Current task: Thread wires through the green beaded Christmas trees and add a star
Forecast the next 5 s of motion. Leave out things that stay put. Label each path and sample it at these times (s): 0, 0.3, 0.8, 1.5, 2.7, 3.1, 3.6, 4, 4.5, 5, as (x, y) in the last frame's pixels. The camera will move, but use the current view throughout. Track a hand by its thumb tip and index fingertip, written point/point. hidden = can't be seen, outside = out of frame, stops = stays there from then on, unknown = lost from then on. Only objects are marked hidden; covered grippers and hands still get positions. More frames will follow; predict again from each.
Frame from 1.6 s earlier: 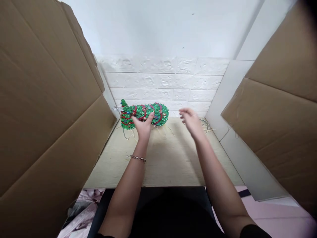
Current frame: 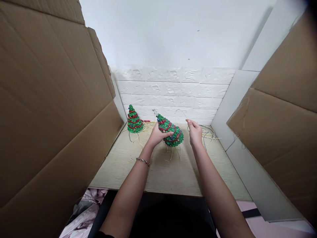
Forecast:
large green beaded tree with silver star: (170, 131) (172, 133) (173, 136) (160, 127) (163, 128) (162, 127) (162, 127) (162, 127) (163, 127) (157, 124)
thin yellow wire: (185, 117) (183, 121) (176, 126) (181, 127) (173, 127) (169, 130) (171, 128) (171, 128) (172, 125) (170, 125)
left hand: (173, 134)/(165, 122) (176, 136)/(169, 125) (176, 139)/(172, 126) (162, 126)/(156, 119) (166, 128)/(160, 120) (165, 126)/(158, 119) (164, 126)/(158, 119) (165, 127)/(158, 119) (167, 128)/(160, 120) (157, 119)/(151, 118)
right hand: (189, 120)/(186, 120) (185, 120)/(184, 119) (176, 125)/(174, 125) (185, 123)/(182, 116) (175, 127)/(174, 129) (170, 131)/(169, 131) (172, 129)/(171, 129) (173, 129)/(171, 128) (174, 129)/(171, 123) (173, 129)/(172, 128)

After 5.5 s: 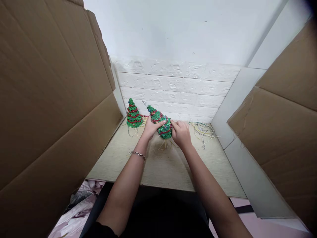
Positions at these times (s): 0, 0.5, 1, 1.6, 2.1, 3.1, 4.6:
thin yellow wire: (170, 120) (175, 122) (171, 123) (171, 124) (171, 125) (174, 129) (170, 129)
left hand: (166, 122)/(159, 115) (161, 118)/(154, 113) (167, 123)/(158, 114) (165, 123)/(157, 114) (167, 124)/(159, 115) (159, 117)/(154, 112) (154, 115)/(148, 110)
right hand: (173, 127)/(170, 121) (177, 123)/(176, 123) (174, 125)/(172, 125) (172, 125)/(171, 125) (172, 124)/(171, 124) (176, 123)/(175, 131) (168, 131)/(171, 136)

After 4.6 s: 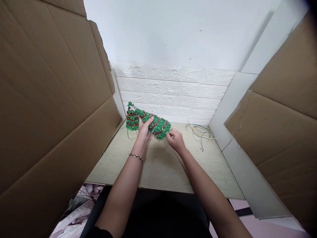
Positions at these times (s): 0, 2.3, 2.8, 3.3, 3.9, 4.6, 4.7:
large green beaded tree with silver star: (155, 124) (150, 119) (153, 122) (160, 127) stops
thin pale yellow wire: hidden hidden (171, 129) (186, 119) (164, 122) (162, 126) (162, 122)
left hand: (154, 118)/(147, 114) (133, 111)/(146, 110) (139, 111)/(151, 112) (154, 114)/(150, 113) (155, 116)/(148, 112) (157, 117)/(150, 113) unknown

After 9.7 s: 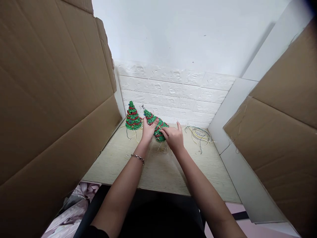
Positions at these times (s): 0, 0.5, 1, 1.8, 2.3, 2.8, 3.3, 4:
right hand: (160, 130)/(161, 130) (164, 127)/(164, 129) (162, 128)/(162, 126) (165, 129)/(165, 126) (164, 129)/(163, 130) (169, 128)/(171, 122) (171, 130)/(168, 126) (160, 129)/(159, 127)

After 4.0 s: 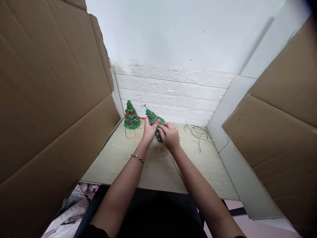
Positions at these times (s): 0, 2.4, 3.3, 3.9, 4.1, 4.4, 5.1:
thin yellow wire: hidden (189, 152) (172, 154) hidden hidden hidden hidden
thin dark wire: hidden hidden hidden (190, 143) (177, 136) (171, 133) (171, 128)
left hand: (160, 119)/(153, 116) (151, 116)/(141, 112) (151, 116)/(142, 113) (150, 116)/(144, 113) (151, 116)/(146, 113) stops
right hand: (158, 129)/(158, 126) (201, 156)/(200, 153) (173, 156)/(174, 160) (171, 118)/(170, 122) (166, 120)/(164, 125) (164, 121)/(163, 126) (167, 121)/(165, 124)

